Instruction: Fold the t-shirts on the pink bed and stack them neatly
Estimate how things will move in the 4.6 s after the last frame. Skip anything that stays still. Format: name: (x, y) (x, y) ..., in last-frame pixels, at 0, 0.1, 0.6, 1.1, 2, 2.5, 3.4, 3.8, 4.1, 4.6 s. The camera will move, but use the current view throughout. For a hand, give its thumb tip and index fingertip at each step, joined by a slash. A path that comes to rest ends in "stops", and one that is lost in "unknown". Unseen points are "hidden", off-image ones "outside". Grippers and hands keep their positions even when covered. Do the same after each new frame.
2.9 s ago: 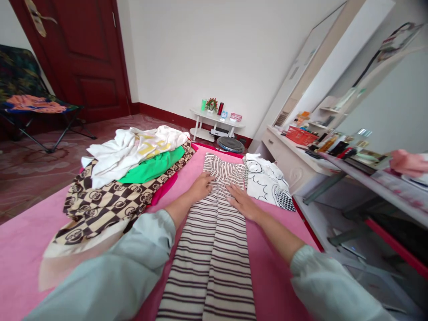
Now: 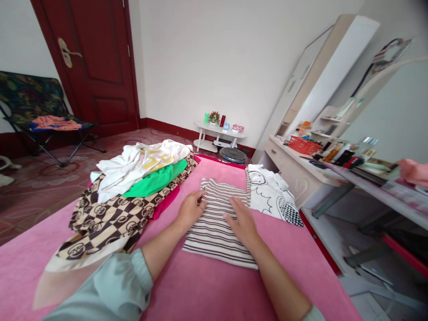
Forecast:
striped t-shirt: (219, 223) (218, 224) (221, 224) (222, 223) (221, 223) (223, 223) (237, 225) (248, 235) (226, 212) (230, 236)
left hand: (205, 202)/(207, 193) (206, 201)/(208, 191) (227, 205)/(228, 195) (227, 208)/(224, 195) (217, 210)/(207, 194) (211, 214)/(203, 205) (224, 240)/(235, 236) (242, 264)/(251, 253) (238, 207)/(240, 201) (282, 297)/(283, 298)
right hand: (228, 211)/(230, 198) (221, 219)/(223, 203) (228, 214)/(234, 201) (230, 213)/(233, 201) (231, 212)/(239, 201) (232, 216)/(238, 203) (237, 208)/(237, 201) (249, 208)/(254, 194) (236, 180)/(239, 167) (251, 213)/(254, 203)

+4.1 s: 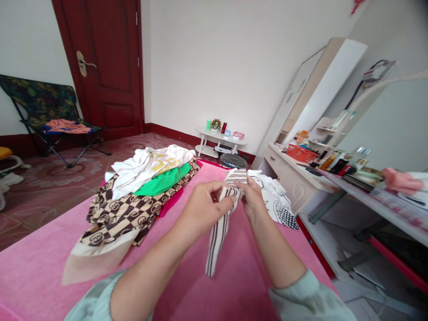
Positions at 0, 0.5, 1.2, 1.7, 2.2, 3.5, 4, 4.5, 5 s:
striped t-shirt: (226, 210) (229, 234) (234, 244) (233, 244) (234, 244) (256, 225) (278, 189) (272, 199) (272, 198)
left hand: (237, 201)/(239, 197) (272, 279)/(273, 281) (221, 223)/(223, 209) (206, 208)/(201, 211) (214, 226)/(206, 228) (217, 214)/(218, 210) (217, 214)/(219, 209) (217, 215)/(219, 211) (217, 217)/(220, 214)
right hand: (236, 182)/(239, 171) (248, 214)/(252, 205) (250, 222)/(248, 212) (259, 224)/(255, 220) (252, 231)/(255, 234) (265, 211)/(260, 201) (279, 179)/(280, 176) (287, 199)/(295, 199) (257, 201)/(260, 193)

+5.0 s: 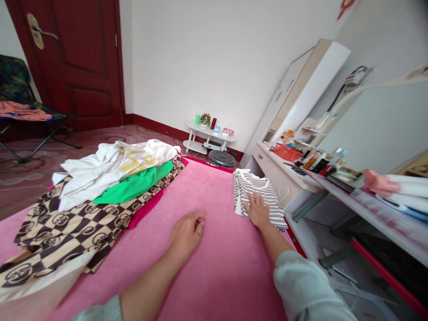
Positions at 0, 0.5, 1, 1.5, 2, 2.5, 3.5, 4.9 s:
white t-shirt with yellow print: (115, 165) (115, 165) (115, 165) (115, 165) (115, 165) (115, 165) (115, 165) (154, 215)
left hand: (201, 224)/(204, 220) (201, 227)/(206, 227) (201, 226)/(206, 226) (201, 226)/(206, 225) (201, 226)/(206, 225) (202, 225)/(206, 225) (199, 225)/(204, 215) (239, 263)/(247, 263)
right hand: (245, 203)/(249, 194) (252, 216)/(249, 208) (250, 195)/(246, 196) (240, 185)/(244, 184) (246, 181)/(246, 179) (241, 196)/(245, 190) (221, 213)/(226, 204) unknown

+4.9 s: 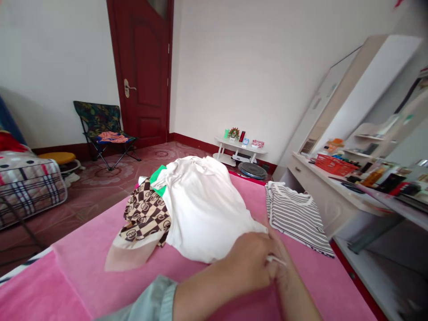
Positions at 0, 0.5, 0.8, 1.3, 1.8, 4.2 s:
white t-shirt with yellow print: (204, 210) (231, 199) (249, 212) (236, 212) (213, 237) (242, 224)
left hand: (275, 261)/(284, 263) (242, 225)/(246, 219) (204, 212)/(210, 200) (208, 205)/(202, 184) (219, 197)/(211, 181) (210, 131)/(208, 130)

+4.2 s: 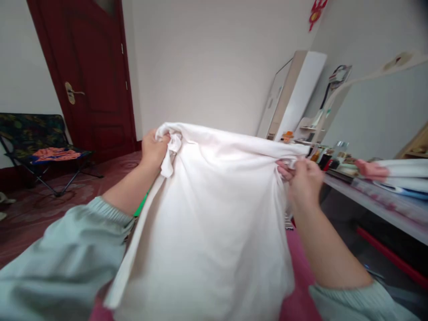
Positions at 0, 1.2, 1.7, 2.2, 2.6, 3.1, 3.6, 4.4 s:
white t-shirt with yellow print: (214, 223) (228, 245) (219, 247) (219, 247) (218, 234) (200, 243) stops
green t-shirt: (141, 205) (141, 205) (141, 205) (141, 205) (141, 205) (141, 205) (141, 205) (147, 189)
brown checkered garment: (114, 234) (114, 234) (114, 234) (114, 234) (114, 234) (114, 234) (114, 234) (105, 226)
left hand: (168, 138)/(167, 137) (143, 239)/(153, 251) (187, 277)/(194, 261) (216, 227)/(212, 213) unknown
right hand: (296, 162)/(297, 161) (321, 273)/(315, 275) (272, 274)/(267, 273) (270, 203)/(274, 199) (266, 198)/(265, 198) (227, 216)/(225, 205) (219, 225)/(215, 217) (218, 226)/(215, 218)

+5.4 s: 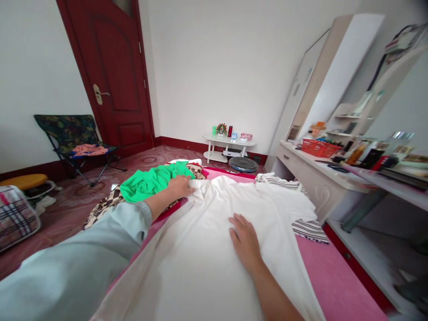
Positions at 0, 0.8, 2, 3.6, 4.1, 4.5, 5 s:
white t-shirt with yellow print: (217, 250) (225, 246) (226, 240) (228, 231) (226, 233) (222, 242) (231, 264)
left hand: (194, 189)/(190, 181) (196, 235)/(199, 243) (204, 181)/(206, 177) (215, 211)/(210, 198) (215, 211)/(210, 199) (215, 210)/(210, 200) (213, 217)/(211, 205)
right hand: (234, 229)/(229, 220) (234, 228)/(230, 219) (235, 229)/(230, 221) (247, 186)/(252, 178) (222, 193)/(225, 186) (234, 236)/(235, 219) (284, 269)/(280, 252)

